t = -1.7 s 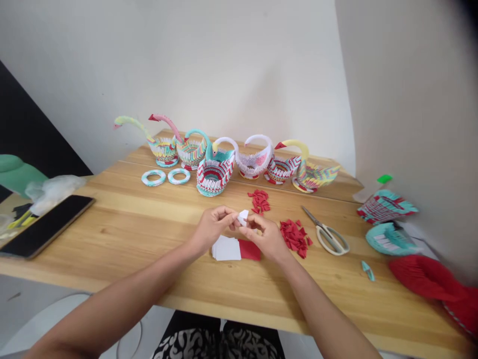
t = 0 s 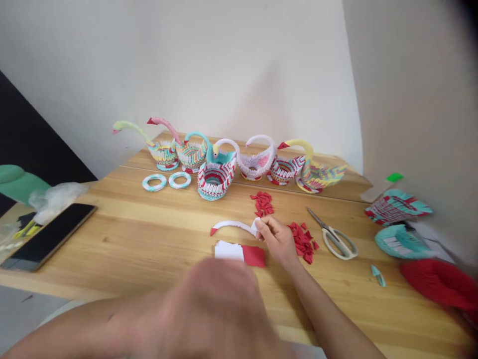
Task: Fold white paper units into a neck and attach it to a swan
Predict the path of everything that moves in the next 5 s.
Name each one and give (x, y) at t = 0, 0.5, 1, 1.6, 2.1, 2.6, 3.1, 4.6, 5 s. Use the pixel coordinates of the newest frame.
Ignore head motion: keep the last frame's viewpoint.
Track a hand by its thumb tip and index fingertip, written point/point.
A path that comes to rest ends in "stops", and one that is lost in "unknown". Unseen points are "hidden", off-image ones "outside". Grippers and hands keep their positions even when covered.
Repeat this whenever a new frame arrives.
small folded white paper unit: (256, 226) (255, 229) (250, 231) (249, 229) (248, 230) (247, 231) (247, 231) (248, 207) (246, 236)
left hand: (246, 281)/(260, 254) (255, 231)/(247, 237) (249, 234)/(247, 236) (246, 232)/(244, 235) (246, 232)/(244, 235) (245, 229)/(245, 234) (244, 228)/(244, 233) (235, 216)/(234, 227) (246, 227)/(245, 230)
right hand: (259, 221)/(259, 235) (257, 224)/(256, 236) (252, 227)/(251, 229) (253, 227)/(250, 220) (253, 228)/(247, 222) (253, 227)/(248, 227) (250, 228)/(246, 224) (248, 199)/(250, 181) (247, 231)/(240, 220)

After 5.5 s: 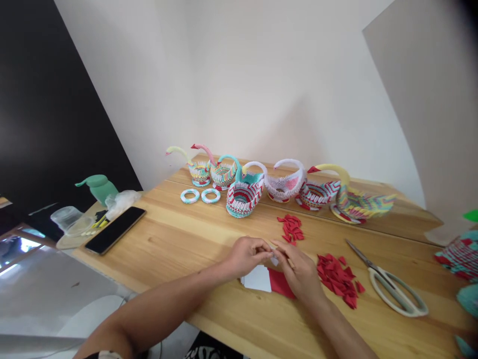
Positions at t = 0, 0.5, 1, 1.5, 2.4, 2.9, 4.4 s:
right hand: (277, 252)/(271, 244) (280, 251)/(272, 243) (279, 251)/(272, 243) (281, 252)/(272, 244) (280, 251)/(272, 244) (279, 251)/(271, 243) (276, 250)/(276, 255)

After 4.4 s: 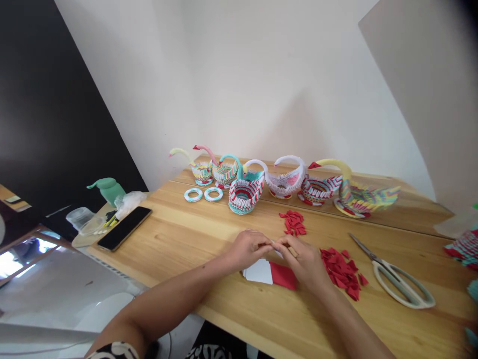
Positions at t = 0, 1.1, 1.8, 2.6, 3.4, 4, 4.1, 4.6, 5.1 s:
right hand: (276, 245)/(276, 249) (278, 239)/(276, 252) (275, 241)/(282, 251) (276, 240)/(280, 248) (276, 240)/(281, 249) (276, 241)/(280, 249) (276, 241)/(280, 249) (288, 232)/(285, 234) (322, 197)/(321, 189)

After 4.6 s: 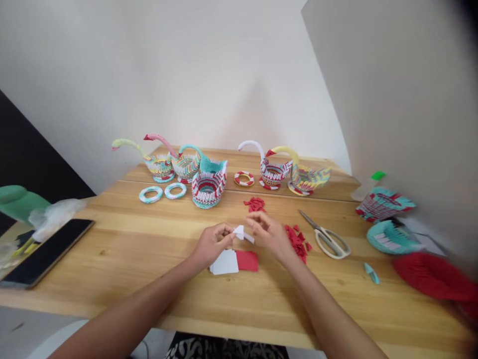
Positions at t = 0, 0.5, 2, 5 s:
small folded white paper unit: (239, 232) (238, 227) (237, 229) (230, 222)
left hand: (236, 234)/(234, 238) (232, 229)/(232, 235) (231, 230)/(232, 235) (223, 223)/(225, 228)
right hand: (250, 219)/(248, 221) (279, 180)/(278, 173) (275, 182)/(274, 180) (235, 232)/(235, 231)

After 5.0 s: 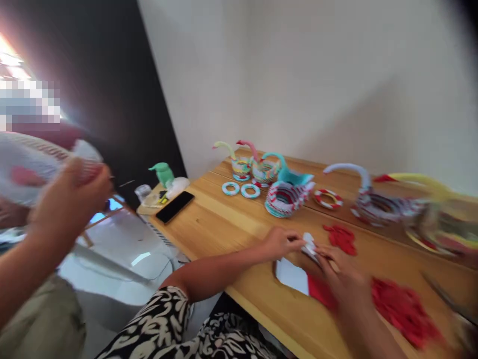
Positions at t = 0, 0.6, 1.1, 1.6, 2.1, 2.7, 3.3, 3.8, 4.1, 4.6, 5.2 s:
small folded white paper unit: (309, 243) (312, 246) (315, 248) (314, 248) (316, 247) (314, 248) (315, 255) (314, 254) (314, 254) (312, 254) (315, 261)
left hand: (301, 241)/(302, 247) (306, 246)/(304, 255) (309, 249)/(306, 259) (307, 251)/(308, 261) (314, 254)/(311, 258) (310, 251)/(307, 254) (317, 252)/(309, 254) (317, 251)/(308, 252) (320, 252)/(310, 253) (314, 251)/(308, 252) (314, 255)/(311, 258)
right hand: (315, 257)/(312, 254) (319, 255)/(314, 255) (320, 250)/(319, 256) (320, 250)/(320, 257) (320, 249)/(322, 254) (319, 249)/(319, 255) (319, 249)/(319, 260) (319, 251)/(320, 260) (319, 252)/(322, 261) (313, 253)/(316, 261) (317, 251)/(316, 261)

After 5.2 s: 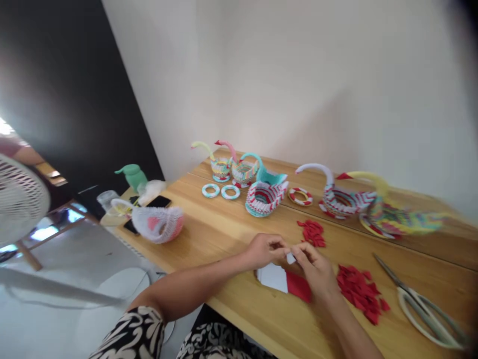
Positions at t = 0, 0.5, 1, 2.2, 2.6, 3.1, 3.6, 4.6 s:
small folded white paper unit: (291, 257) (295, 257) (288, 241) (289, 241) (290, 244) stops
right hand: (292, 247)/(292, 257) (298, 248)/(293, 259) (294, 247)/(291, 252) (295, 246)/(290, 246) (294, 246)/(292, 247) (294, 248)/(289, 241) (297, 245)/(289, 249) (299, 245)/(291, 250)

